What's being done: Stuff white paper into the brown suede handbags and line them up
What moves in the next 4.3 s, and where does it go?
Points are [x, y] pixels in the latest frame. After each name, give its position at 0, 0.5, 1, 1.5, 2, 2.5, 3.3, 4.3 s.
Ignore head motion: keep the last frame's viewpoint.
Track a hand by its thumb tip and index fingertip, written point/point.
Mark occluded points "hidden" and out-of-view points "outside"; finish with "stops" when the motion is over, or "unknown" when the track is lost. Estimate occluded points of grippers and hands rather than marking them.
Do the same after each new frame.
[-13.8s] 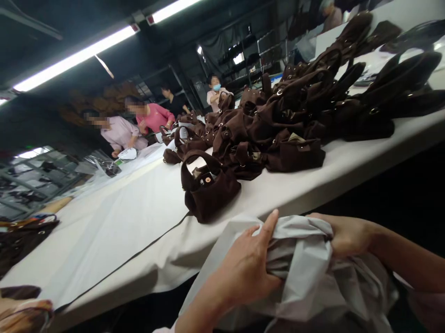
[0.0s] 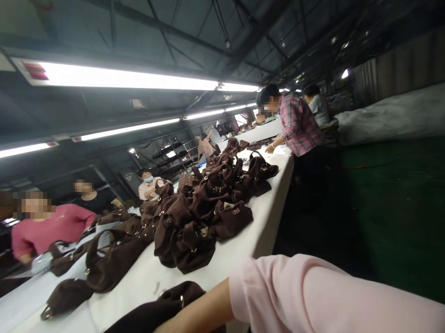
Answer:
brown suede handbag: hidden hidden outside outside outside outside outside [167, 326]

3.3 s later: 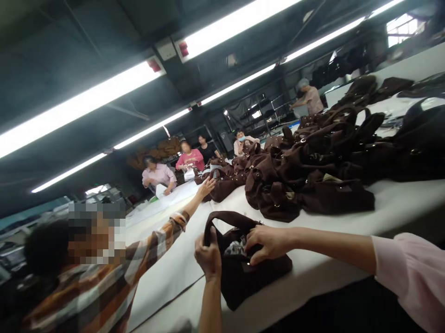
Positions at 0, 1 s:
brown suede handbag: [252, 271] [254, 240]
left hand: [210, 228]/[211, 233] [231, 225]/[227, 231]
right hand: [252, 269]/[244, 257] [255, 238]/[255, 226]

